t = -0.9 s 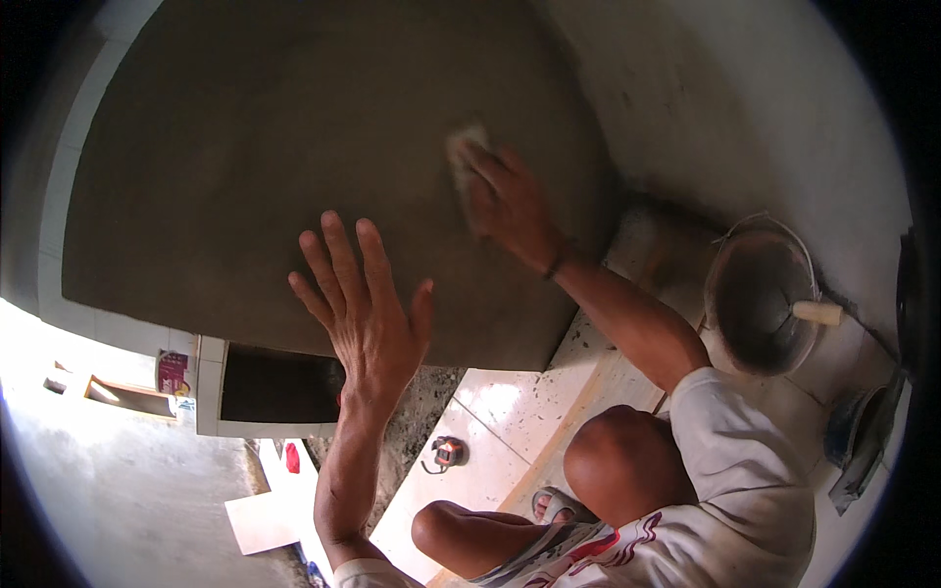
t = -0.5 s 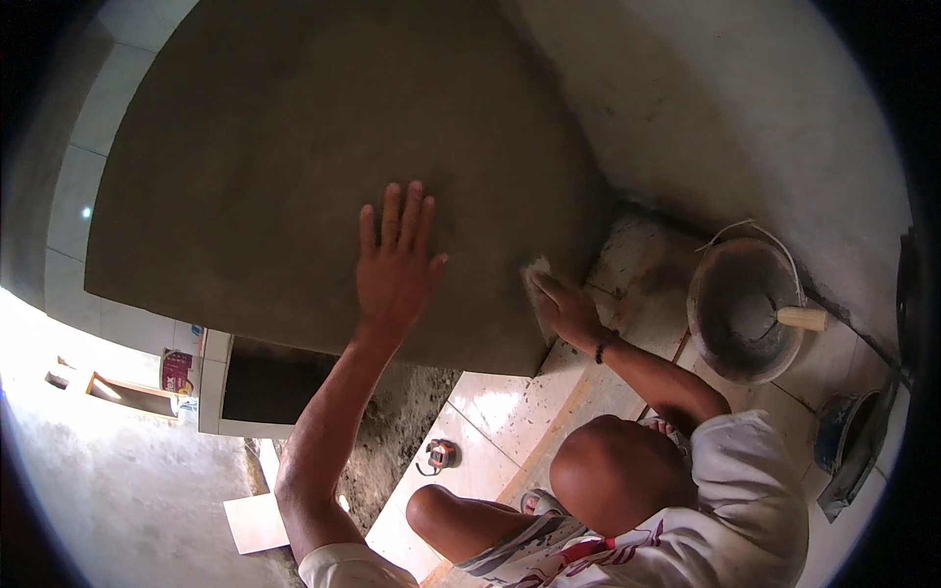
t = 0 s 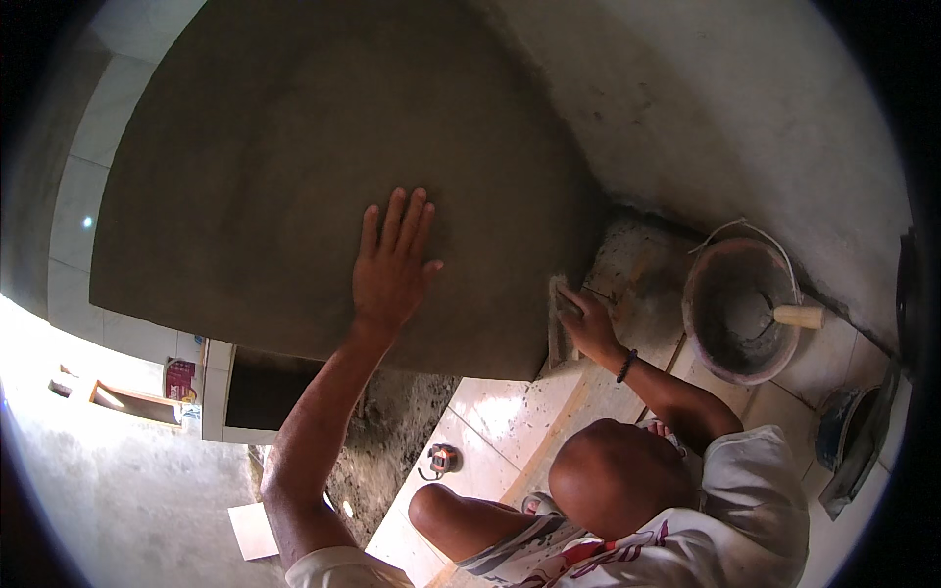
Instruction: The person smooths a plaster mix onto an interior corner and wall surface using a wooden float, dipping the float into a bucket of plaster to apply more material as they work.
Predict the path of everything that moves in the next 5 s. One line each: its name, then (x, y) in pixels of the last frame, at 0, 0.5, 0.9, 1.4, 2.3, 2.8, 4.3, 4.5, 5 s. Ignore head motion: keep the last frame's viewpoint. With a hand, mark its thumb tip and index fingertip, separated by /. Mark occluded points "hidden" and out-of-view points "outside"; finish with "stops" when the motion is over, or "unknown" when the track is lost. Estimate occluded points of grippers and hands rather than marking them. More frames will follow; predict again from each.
small wooden float: (559, 319) (452, 182) (495, 230) (583, 322) hidden hidden (833, 339) (882, 408) (870, 417)
long gray plastering trowel: (862, 447) (862, 447) (862, 447) (862, 447) (862, 447) (869, 434) (740, 324) stops
left hand: (440, 267)/(429, 208) (450, 352)/(445, 302) (441, 388)/(425, 337) (447, 232)/(428, 180) (471, 308)/(467, 260) (462, 293)/(443, 237) (480, 254)/(465, 207) (498, 271)/(499, 226) (525, 393)/(527, 354)
right hand: (562, 316)/(560, 289) (461, 192)/(454, 157) (489, 235)/(483, 207) (590, 322)/(583, 299) (872, 451)/(880, 435) (875, 446)/(882, 410) (846, 334)/(849, 296) unknown

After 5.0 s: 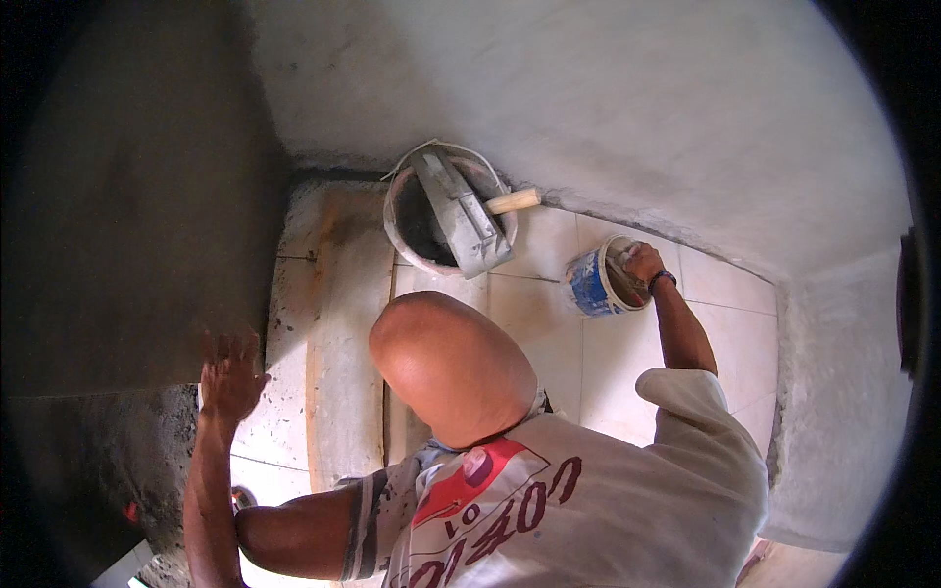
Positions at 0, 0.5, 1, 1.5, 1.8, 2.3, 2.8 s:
small wooden float: (625, 268) (646, 261) (676, 265) (321, 206) (129, 168) (179, 195) (144, 157)
left hand: (266, 377)/(251, 334) (287, 404)/(267, 366) (305, 402)/(286, 363) (295, 428)/(273, 392) (274, 475)/(247, 444) (271, 456)/(243, 423) (274, 461)/(248, 427)
right hand: (629, 263)/(634, 255) (621, 267)/(626, 264) (688, 247)/(691, 244) (325, 193)/(331, 135) (144, 189)/(137, 147) (174, 191)/(167, 165) (158, 146)/(158, 114)

